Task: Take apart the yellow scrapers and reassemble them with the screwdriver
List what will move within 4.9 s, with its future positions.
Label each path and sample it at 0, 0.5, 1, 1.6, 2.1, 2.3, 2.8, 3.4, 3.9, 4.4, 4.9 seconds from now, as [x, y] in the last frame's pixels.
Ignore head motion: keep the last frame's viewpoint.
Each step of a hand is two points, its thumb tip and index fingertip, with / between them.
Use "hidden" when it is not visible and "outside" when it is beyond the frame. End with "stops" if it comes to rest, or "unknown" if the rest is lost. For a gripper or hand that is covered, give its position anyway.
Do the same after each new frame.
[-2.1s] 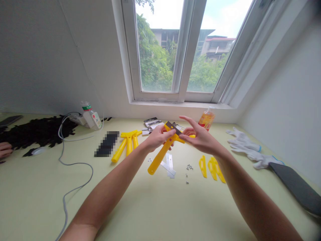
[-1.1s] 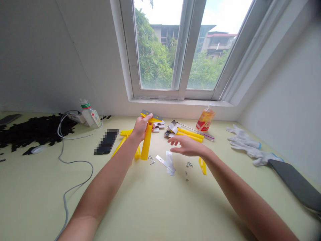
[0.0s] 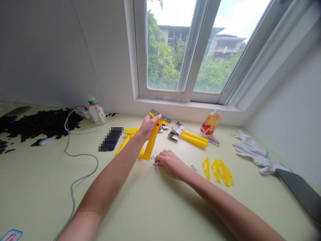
yellow scraper handle with blade: [152, 137] [151, 137] [154, 139] [154, 140] [155, 140] [155, 140] [162, 147] [165, 151] [167, 154] [171, 159] [172, 161]
yellow plastic clamp plate: [206, 167] [206, 167] [206, 167] [209, 169] [207, 162] [206, 163] [200, 150] [199, 141] [195, 138] [184, 142] [185, 144]
left hand: [164, 115]/[160, 118] [162, 113]/[158, 116] [165, 115]/[161, 119] [166, 117]/[162, 120] [167, 118]/[163, 121] [167, 119]/[163, 122] [174, 126]/[172, 128] [176, 132]/[173, 132] [176, 129]/[176, 135] [173, 128]/[181, 140] [183, 133]/[184, 141]
right hand: [159, 164]/[157, 166] [207, 163]/[202, 153] [206, 166]/[203, 157] [208, 166]/[203, 161] [208, 159]/[203, 157] [209, 159]/[204, 157] [201, 148]/[197, 144] [198, 136]/[198, 144] [192, 137]/[189, 135] [182, 140]/[182, 139] [182, 139]/[185, 141]

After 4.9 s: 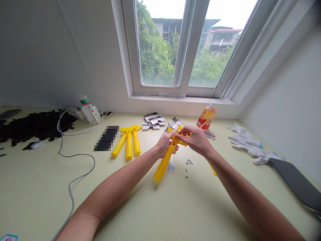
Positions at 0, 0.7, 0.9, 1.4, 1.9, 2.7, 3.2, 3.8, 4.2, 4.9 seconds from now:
yellow scraper handle with blade: [168, 156] [162, 148] [152, 139] [146, 135] [147, 134] [161, 146] [172, 139] [167, 137] [163, 137] [156, 127]
yellow plastic clamp plate: [178, 139] [177, 133] [166, 122] [158, 117] [160, 118] [176, 135] [180, 139] [190, 137] [186, 134] [173, 119]
left hand: [177, 129]/[178, 136] [182, 137]/[180, 136] [170, 125]/[168, 125] [163, 120]/[160, 119] [163, 121]/[161, 120] [180, 139]/[180, 139] [180, 140]/[180, 141] [182, 140]/[188, 141] [177, 136]/[188, 131] [166, 124]/[174, 116]
right hand: [176, 134]/[180, 136] [179, 134]/[178, 130] [179, 135]/[177, 136] [156, 161]/[154, 165] [160, 163]/[156, 164] [179, 133]/[180, 133] [178, 132]/[181, 120] [189, 126]/[191, 115] [192, 123]/[191, 115] [186, 137]/[184, 137]

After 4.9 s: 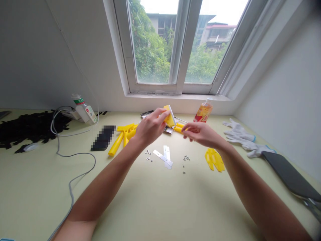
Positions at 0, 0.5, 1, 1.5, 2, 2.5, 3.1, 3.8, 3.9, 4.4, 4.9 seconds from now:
yellow scraper handle with blade: [153, 125] [149, 129] [158, 139] [159, 141] [157, 139] [154, 139] [156, 139] stops
yellow plastic clamp plate: [169, 116] [158, 107] [171, 119] [173, 123] [165, 119] [162, 116] [164, 117] stops
purple-handled screwdriver: [202, 129] [202, 129] [202, 129] [202, 129] [202, 129] [204, 123] [234, 105] [223, 107] stops
small metal screw: hidden hidden [181, 124] [179, 126] [171, 120] [169, 117] stops
left hand: [163, 122]/[171, 114] [163, 111]/[160, 110] [175, 123]/[174, 121] [178, 128]/[175, 125] [171, 123]/[165, 122] [169, 120]/[161, 119] [170, 121]/[163, 120] stops
right hand: [183, 134]/[181, 134] [187, 164]/[183, 165] [183, 124]/[182, 124] [178, 125]/[183, 121] [197, 126]/[198, 124] [209, 126]/[208, 128] [288, 96]/[265, 95] [273, 99]/[254, 97] [275, 99]/[254, 97] [275, 98]/[254, 98] [273, 100]/[256, 97]

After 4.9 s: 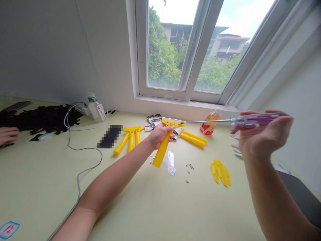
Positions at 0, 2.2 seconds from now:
purple-handled screwdriver: [240, 120] [217, 148]
right hand: [289, 117]/[271, 112] [232, 163]/[225, 151]

